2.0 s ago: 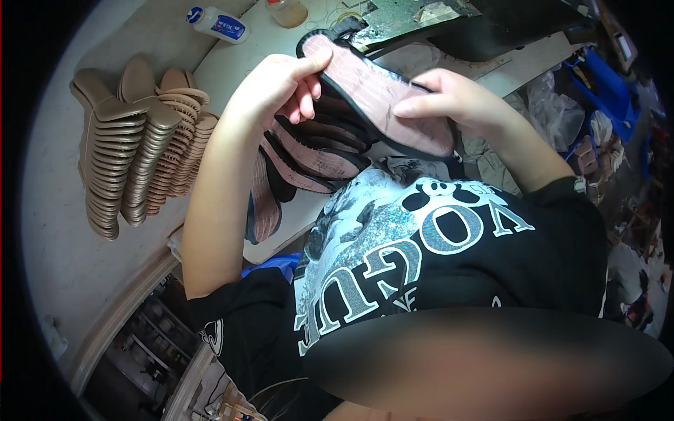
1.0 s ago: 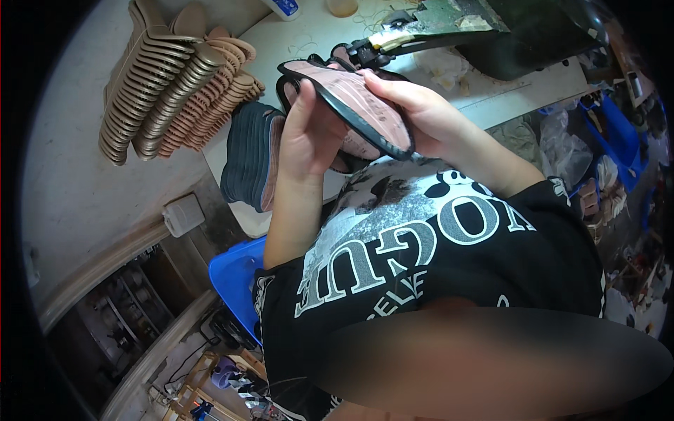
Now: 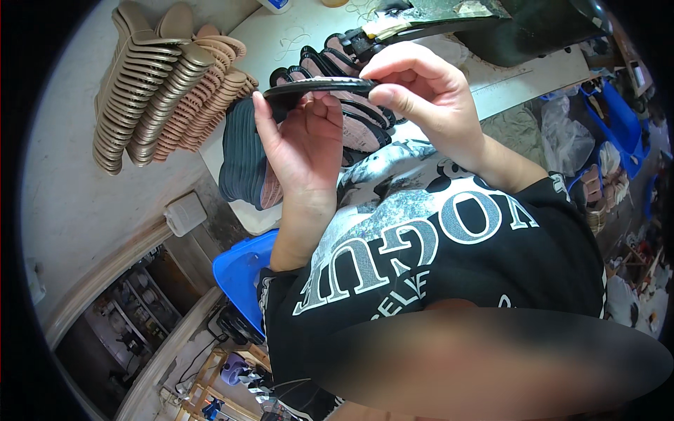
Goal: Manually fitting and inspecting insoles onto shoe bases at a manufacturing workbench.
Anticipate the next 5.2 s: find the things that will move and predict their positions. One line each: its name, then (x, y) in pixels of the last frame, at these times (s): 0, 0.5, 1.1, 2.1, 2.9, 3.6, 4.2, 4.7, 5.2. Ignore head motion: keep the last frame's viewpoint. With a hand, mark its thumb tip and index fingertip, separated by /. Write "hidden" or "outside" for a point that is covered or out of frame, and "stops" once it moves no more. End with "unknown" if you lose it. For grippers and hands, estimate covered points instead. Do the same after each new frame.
pink insole with dark edging: (319, 87) (324, 88) (339, 98) stops
pink insole with dark edging: (271, 181) (271, 181) (277, 149) (265, 172) (377, 72) (367, 42) (386, 38) (368, 29) (357, 18)
left hand: (252, 101)/(295, 83) (285, 150)/(266, 143) (278, 179)/(262, 175) (262, 192)/(249, 178) (363, 62)/(367, 56) (340, 15)/(331, 13) (356, 8)/(340, 23) (338, 0)/(332, 11) (357, 28)/(341, 18)
right hand: (379, 96)/(369, 79) (364, 136)/(349, 125) (375, 147)/(369, 145) (371, 149)/(363, 145) (389, 96)/(365, 95) (389, 88)/(371, 81) (416, 83)/(402, 85) (392, 60)/(375, 69) (391, 30)/(369, 48)

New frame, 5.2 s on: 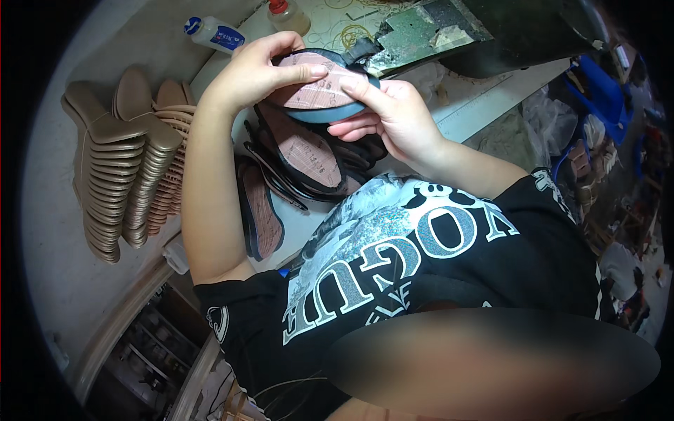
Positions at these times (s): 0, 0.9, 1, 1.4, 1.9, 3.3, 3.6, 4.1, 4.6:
pink insole with dark edging: (314, 86) (362, 143) (375, 140) (365, 124) (353, 102) (311, 143) (387, 141) (319, 152) (366, 129)
left hand: (318, 74)/(301, 61) (342, 83)/(328, 115) (345, 89)/(333, 121) (331, 89)/(316, 108) (304, 59)/(293, 86) (330, 87)/(319, 104) (353, 95)/(336, 127) (308, 85)/(305, 102) (324, 70)/(307, 99)
right hand: (354, 80)/(334, 99) (365, 133)/(359, 129) (373, 129)/(365, 125) (368, 109)/(363, 109) (377, 134)/(365, 141) (356, 77)/(343, 97) (363, 87)/(346, 97) (322, 102)/(309, 122) (369, 148)/(354, 138)

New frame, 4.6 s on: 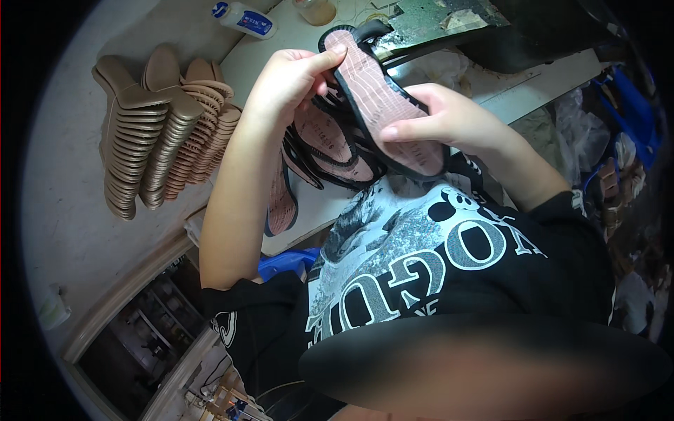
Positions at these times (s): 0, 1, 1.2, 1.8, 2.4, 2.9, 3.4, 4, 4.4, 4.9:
pink insole with dark edging: (381, 105) (304, 166) (299, 189) (310, 133) (326, 128) stops
pink insole with dark edging: (280, 198) (280, 198) (280, 198) (280, 198) (264, 193) (335, 182) (355, 125) (331, 97) (360, 81) (362, 72)
left hand: (348, 50)/(330, 78) (277, 146)/(277, 111) (267, 191)/(254, 155) (293, 199)/(270, 193) (262, 213)/(259, 215) (321, 197)/(307, 185) (336, 119)/(344, 108) (335, 78)/(321, 66) (339, 38)/(325, 49) (335, 26)/(320, 41)
right hand: (386, 128)/(375, 120) (356, 201)/(354, 189) (369, 204)/(355, 189) (344, 165)/(332, 119) (336, 170)/(327, 151) (343, 129)/(336, 125) (361, 147)/(337, 138) (360, 136)/(358, 136) (394, 114)/(381, 110) (385, 126)/(373, 125)

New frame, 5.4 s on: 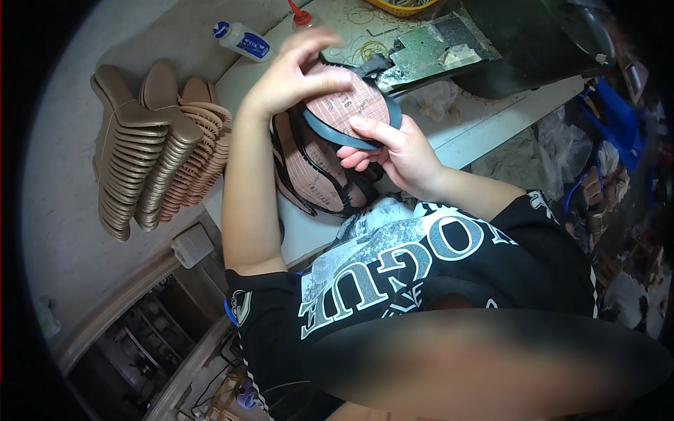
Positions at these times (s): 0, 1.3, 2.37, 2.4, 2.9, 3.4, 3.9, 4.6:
pink insole with dark edging: (343, 103) (362, 141) (348, 92) (346, 92) (337, 90) (335, 107) (343, 163) (364, 111)
left hand: (337, 71)/(318, 41) (348, 96)/(340, 126) (318, 56)/(295, 86) (313, 51)/(285, 68) (336, 92)/(320, 71) (340, 100)/(320, 101) (346, 94)/(330, 119) (318, 61)/(311, 96)
right hand: (361, 120)/(348, 132) (367, 142)/(369, 152) (371, 114)/(360, 131) (369, 112)/(357, 129) (364, 96)/(353, 120) (371, 86)/(354, 108) (369, 88)/(359, 108) (392, 116)/(382, 125)

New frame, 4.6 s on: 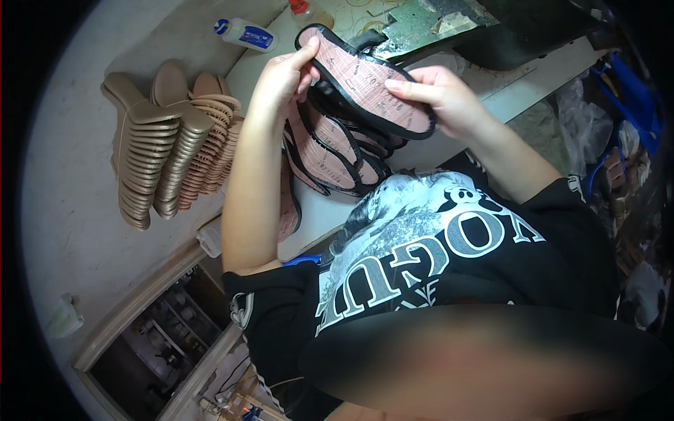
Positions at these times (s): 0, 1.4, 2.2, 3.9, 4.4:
pink insole with dark edging: (364, 84) (339, 136) stops
pink insole with dark edging: (289, 205) (330, 128) (353, 103) (340, 76) (332, 85)
left hand: (319, 44)/(316, 77) (317, 132)/(317, 106) (344, 60)/(329, 58) (354, 55)/(330, 60) (346, 55)/(327, 58)
right hand: (394, 88)/(387, 99) (368, 159)/(367, 145) (388, 114)/(385, 117) (386, 54)/(371, 64) (376, 48)/(365, 61)

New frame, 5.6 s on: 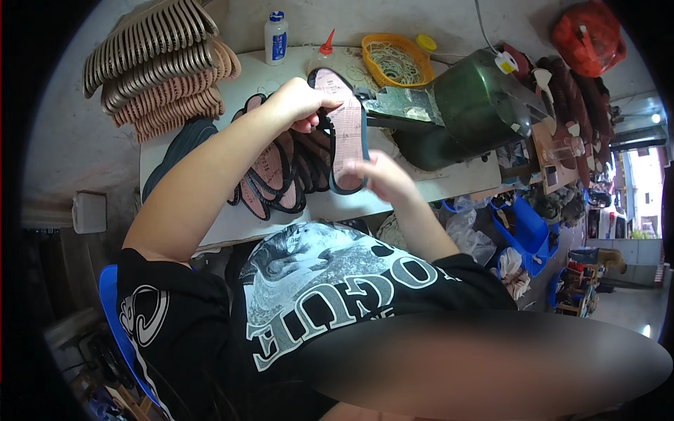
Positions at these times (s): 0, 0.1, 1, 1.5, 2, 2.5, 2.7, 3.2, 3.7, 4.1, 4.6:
pink insole with dark edging: (345, 132) (351, 129) (340, 106) (330, 109) (311, 149) (354, 134) (345, 122) (321, 118) (319, 140) (318, 152) (318, 161)
left hand: (342, 104)/(318, 116) (344, 99)/(321, 112) (339, 103)/(333, 89) (336, 106)/(316, 99) (335, 107)/(318, 118) (342, 95)/(312, 112) (336, 81)/(311, 99) (324, 109)/(322, 107) (314, 126)/(312, 127) (329, 152)/(321, 147) (332, 163)/(321, 152)
right hand: (349, 161)/(341, 164) (351, 177)/(343, 180) (354, 111)/(339, 122) (358, 103)/(338, 116) (354, 106)/(342, 117) (372, 154)/(364, 157) (358, 133)/(348, 139) (343, 121)/(350, 117) (340, 125)/(342, 136) (333, 159)/(331, 159) (332, 170)/(336, 172)

